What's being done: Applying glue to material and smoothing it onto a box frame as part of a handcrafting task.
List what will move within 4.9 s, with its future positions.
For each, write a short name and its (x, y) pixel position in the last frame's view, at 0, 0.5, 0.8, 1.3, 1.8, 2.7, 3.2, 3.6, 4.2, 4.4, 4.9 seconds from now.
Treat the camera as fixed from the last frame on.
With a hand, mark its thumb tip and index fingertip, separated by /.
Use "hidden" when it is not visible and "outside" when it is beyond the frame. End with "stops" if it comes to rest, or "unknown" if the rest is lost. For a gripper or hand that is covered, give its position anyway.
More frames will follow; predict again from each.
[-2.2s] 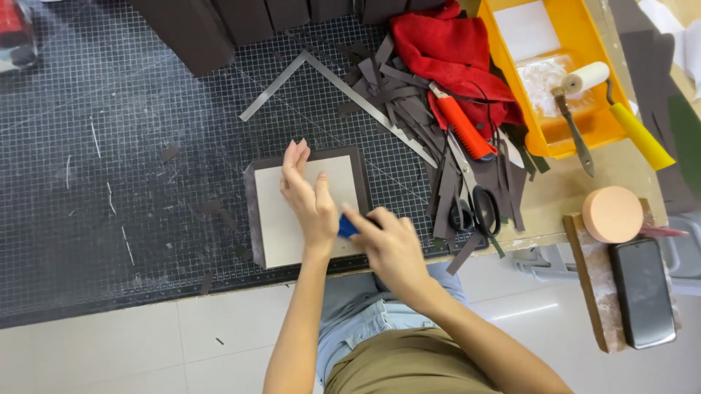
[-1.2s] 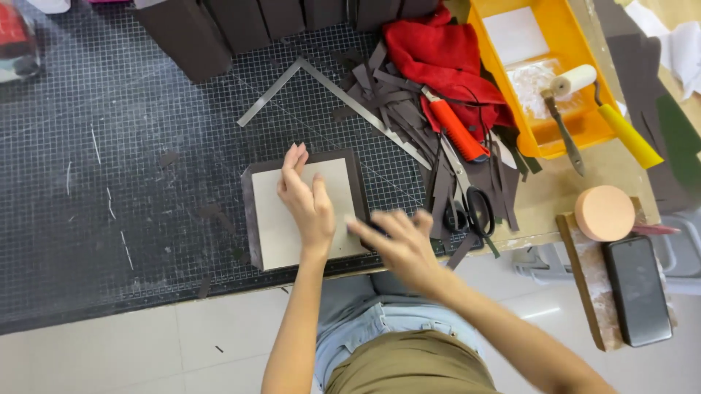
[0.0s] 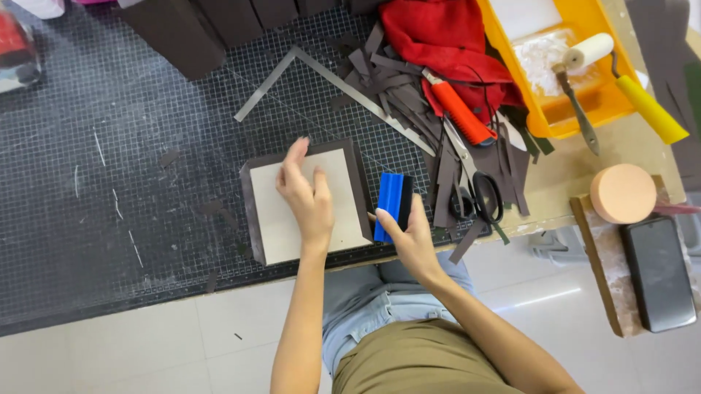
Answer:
blue plastic squeegee: (392, 206) (387, 210) (381, 186) (365, 117) (353, 106) (344, 139) (347, 138) (359, 142) (358, 124) (344, 135) (354, 132)
left hand: (318, 173)/(303, 142) (332, 171)/(329, 146) (332, 172)/(329, 144) (344, 169)/(332, 144) (362, 176)/(331, 145) (362, 177)/(331, 143) (361, 178)/(316, 136) stops
right hand: (376, 211)/(387, 196) (378, 218)/(389, 205) (369, 192)/(382, 180) (355, 123)/(368, 104) (346, 115)/(361, 98) (371, 147)/(349, 131) (373, 133)/(346, 127) (371, 147)/(353, 138) (343, 125)/(344, 113) (340, 128)/(340, 130) (347, 132)/(344, 122)

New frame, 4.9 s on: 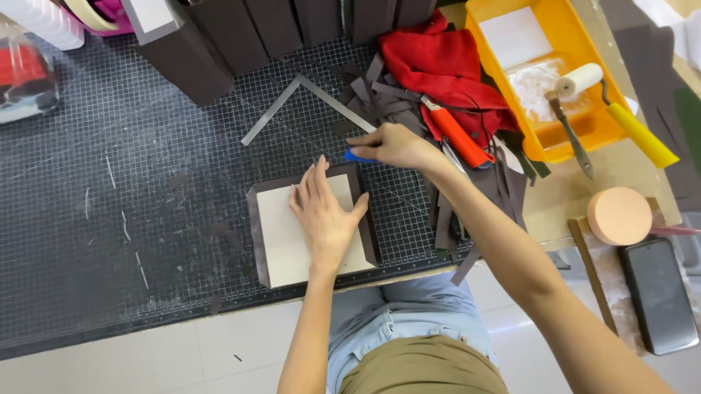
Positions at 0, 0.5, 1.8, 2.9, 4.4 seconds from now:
blue plastic squeegee: (358, 154) (345, 146) (359, 150) (355, 158) (345, 158)
left hand: (365, 199)/(321, 159) (368, 201)/(320, 159) (366, 201)/(320, 159) (343, 194)/(316, 158) (317, 190)/(291, 164)
right hand: (352, 155)/(349, 145) (351, 156)/(338, 134) (371, 162)/(348, 153) (359, 167)/(351, 157) (347, 164)/(334, 143)

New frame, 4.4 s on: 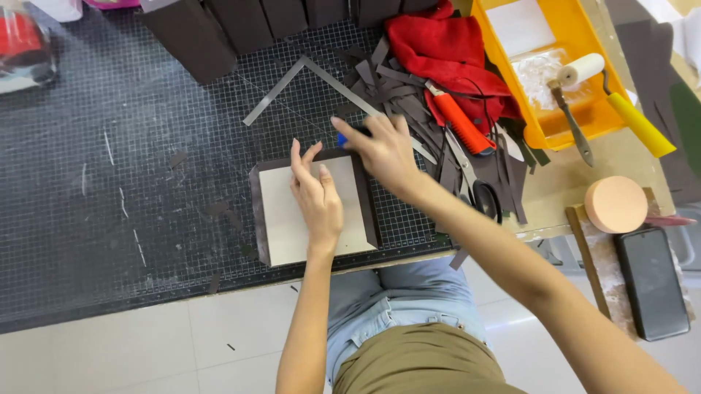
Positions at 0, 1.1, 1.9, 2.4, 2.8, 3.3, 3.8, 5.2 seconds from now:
dark paper-covered cardboard box: (313, 208) (341, 209) (332, 203) (333, 206) (332, 205) (331, 207) (319, 207) (316, 207)
blue plastic squeegee: (348, 138) (392, 131) (377, 193) (372, 227) (365, 242) (390, 141) (393, 139) (348, 161)
left hand: (320, 168)/(294, 141) (360, 231)/(315, 189) (352, 151)/(325, 139) (352, 151)/(323, 142) (352, 151)/(323, 143) (348, 150)/(323, 153) (355, 146)/(321, 136) (303, 147)/(282, 125)
right hand: (349, 144)/(338, 122) (383, 106)/(381, 103) (379, 211)/(382, 177) (376, 236)/(374, 206) (371, 246)/(362, 222) (390, 145)/(401, 108) (389, 149)/(396, 116) (349, 172)/(346, 146)

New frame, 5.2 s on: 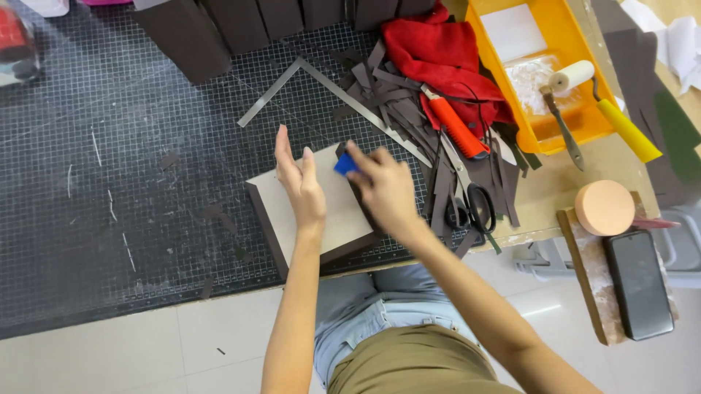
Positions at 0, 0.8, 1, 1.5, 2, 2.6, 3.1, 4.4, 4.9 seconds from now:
blue plastic squeegee: (347, 163) (361, 215) (370, 216) (369, 203) (372, 217) (337, 146) (403, 188) (391, 198) (387, 197)
left hand: (303, 149)/(281, 126) (300, 150)/(289, 129) (299, 149)/(288, 129) (315, 150)/(305, 130) (324, 150)/(316, 134) (313, 153)/(301, 132) (314, 151)/(305, 130) (319, 152)/(312, 131) (321, 150)/(314, 131)
right hand: (348, 175)/(345, 149) (364, 223)/(361, 193) (371, 226)/(368, 197) (378, 214)/(362, 195) (381, 218)/(365, 204) (348, 150)/(336, 136) (403, 205)/(411, 187) (385, 215)/(391, 193) (380, 215)/(388, 190)

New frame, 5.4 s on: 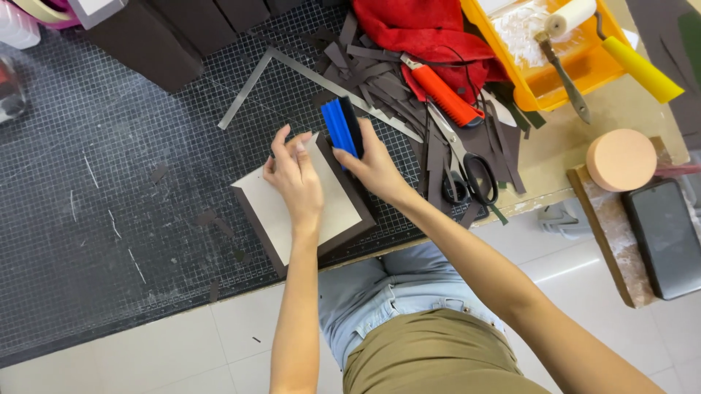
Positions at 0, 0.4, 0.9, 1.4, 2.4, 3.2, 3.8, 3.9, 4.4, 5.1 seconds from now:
blue plastic squeegee: (342, 129) (323, 98) (330, 86) (315, 136) (368, 200) (404, 200) (384, 228) (399, 196) (361, 207) (315, 107)
left hand: (296, 144)/(289, 127) (297, 145)/(289, 127) (292, 146)/(284, 127) (284, 148)/(272, 128) stops
right hand: (333, 150)/(343, 122) (311, 115)/(321, 85) (320, 102)/(333, 71) (319, 136)/(303, 116) (370, 188)/(365, 158) (398, 205)/(403, 188) (383, 238)/(377, 227) (401, 206)/(392, 184) (363, 210)/(345, 195) (315, 109)/(306, 84)

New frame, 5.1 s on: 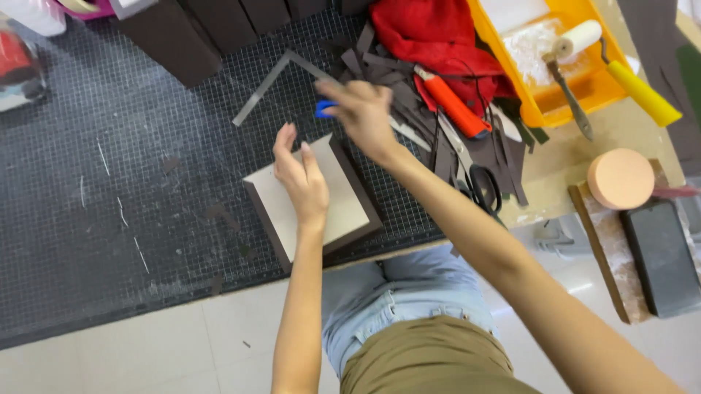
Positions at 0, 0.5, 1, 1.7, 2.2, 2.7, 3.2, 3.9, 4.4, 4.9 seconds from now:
dark paper-covered cardboard box: (313, 201) (313, 203) (319, 217) (299, 228) (343, 178) (346, 182) (341, 179) (349, 160) (352, 152) (353, 152)
blue plastic squeegee: (328, 109) (412, 131) (419, 126) (419, 126) (419, 126) (419, 126) (419, 126) (419, 126) (419, 126) hidden
small glue brush: (568, 96) (568, 96) (568, 96) (568, 96) (568, 96) (566, 87) (544, 4) (579, 35) (531, 107) (441, 229)
left hand: (308, 145)/(290, 124) (335, 123)/(335, 144) (386, 213)/(339, 161) (288, 260)/(245, 244) (280, 236)/(285, 221) (366, 263)/(357, 232) (349, 253)/(362, 227) (356, 234)/(349, 201) (364, 225)/(346, 195) (371, 224)/(348, 196)
right hand: (330, 110)/(323, 86) (421, 157)/(417, 141) (430, 188)/(422, 175) (360, 245)/(350, 213) (346, 252)/(326, 226) (557, 120)/(603, 86) (525, 1)/(528, 8) (566, 27)/(563, 44) (525, 96)/(505, 102) (400, 213)/(398, 219)

